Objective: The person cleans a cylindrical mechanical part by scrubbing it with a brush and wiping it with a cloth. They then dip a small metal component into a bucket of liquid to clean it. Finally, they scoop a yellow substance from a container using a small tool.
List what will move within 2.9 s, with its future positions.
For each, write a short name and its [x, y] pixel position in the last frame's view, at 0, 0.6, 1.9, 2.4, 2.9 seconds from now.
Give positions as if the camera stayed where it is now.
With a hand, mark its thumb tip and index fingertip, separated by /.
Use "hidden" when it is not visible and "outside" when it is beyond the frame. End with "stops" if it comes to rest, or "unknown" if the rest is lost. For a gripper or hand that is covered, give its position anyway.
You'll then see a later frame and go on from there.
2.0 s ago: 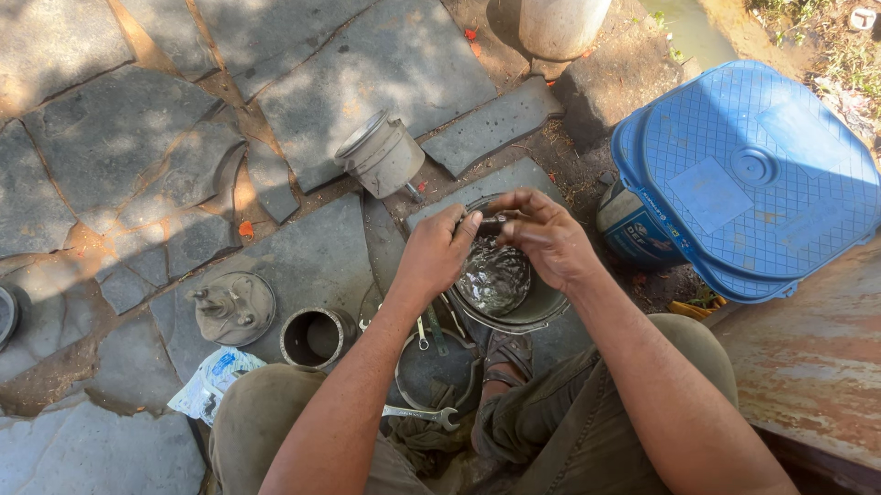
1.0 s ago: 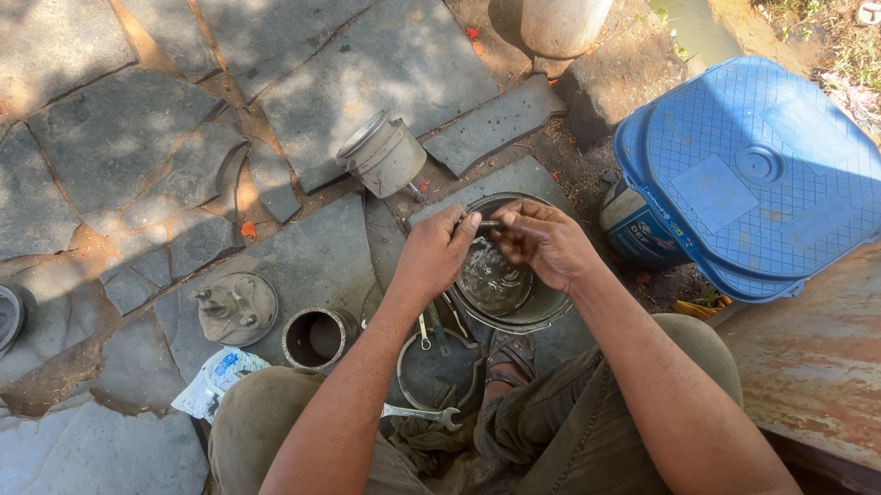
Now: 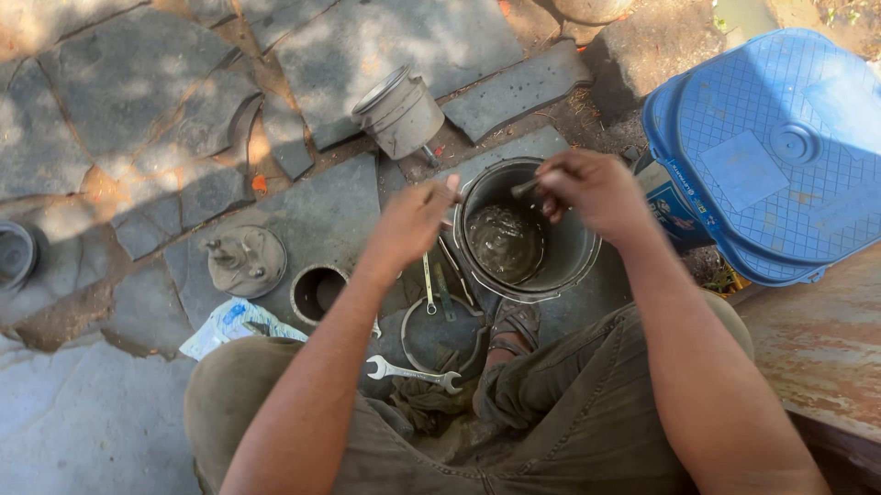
dark bucket with wire handle: [526, 231] [526, 231] [484, 152] [455, 83] [404, 178]
small metal rod: [453, 201] [289, 261] hidden hidden hidden
small dark scrubbing rag: [526, 190] [633, 146] hidden hidden hidden
left hand: [453, 179]/[455, 205] [309, 242]/[306, 246] [297, 282]/[281, 275] [288, 354]/[272, 347] [145, 433]/[139, 443]
right hand: [553, 180]/[547, 185] [666, 126]/[643, 127] [529, 195]/[543, 184] [517, 83]/[533, 72] [388, 138]/[407, 130]

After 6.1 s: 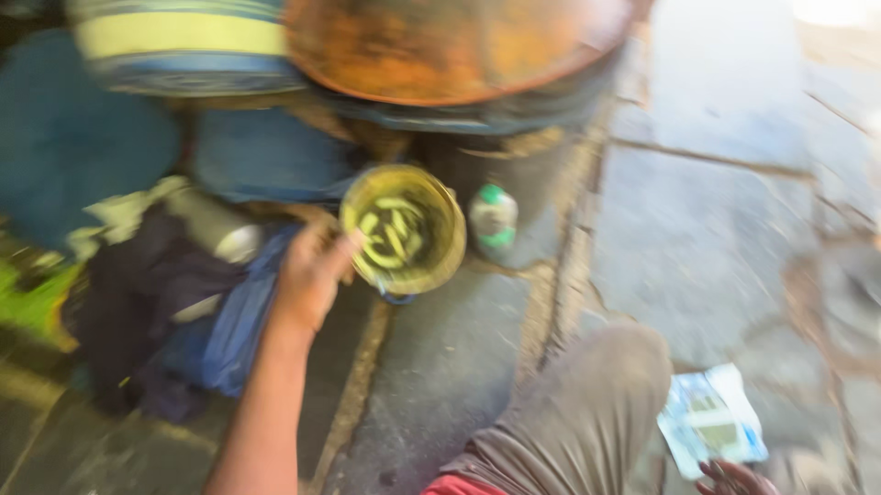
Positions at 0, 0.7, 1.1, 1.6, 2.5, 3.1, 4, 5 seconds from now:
small metal rod: hidden outside outside hidden hidden hidden [639, 471] [629, 465]
tub of yellow grease: [402, 230] [671, 401] [663, 391] [653, 380] [670, 383] [677, 410] [668, 406] [668, 407]
left hand: [358, 237]/[353, 247] [663, 407]/[637, 376] [656, 392]/[639, 366] [637, 377]/[620, 357] [648, 382]/[624, 363] [633, 418]/[619, 400] [630, 422]/[609, 399] [632, 428]/[608, 405]

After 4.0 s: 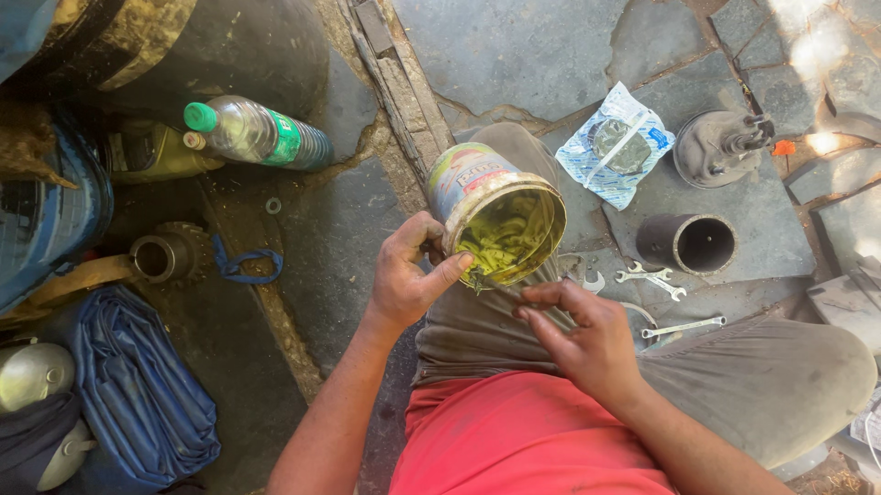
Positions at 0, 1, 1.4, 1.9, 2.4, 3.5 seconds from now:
left hand: [469, 258]/[443, 249] [473, 263]/[446, 254] [477, 267]/[447, 257] [481, 270]/[451, 258] stops
right hand: [525, 313]/[527, 295] [532, 301]/[524, 300] [524, 308]/[521, 303] [532, 326]/[521, 315] [526, 354]/[516, 331] [526, 320]/[532, 312]

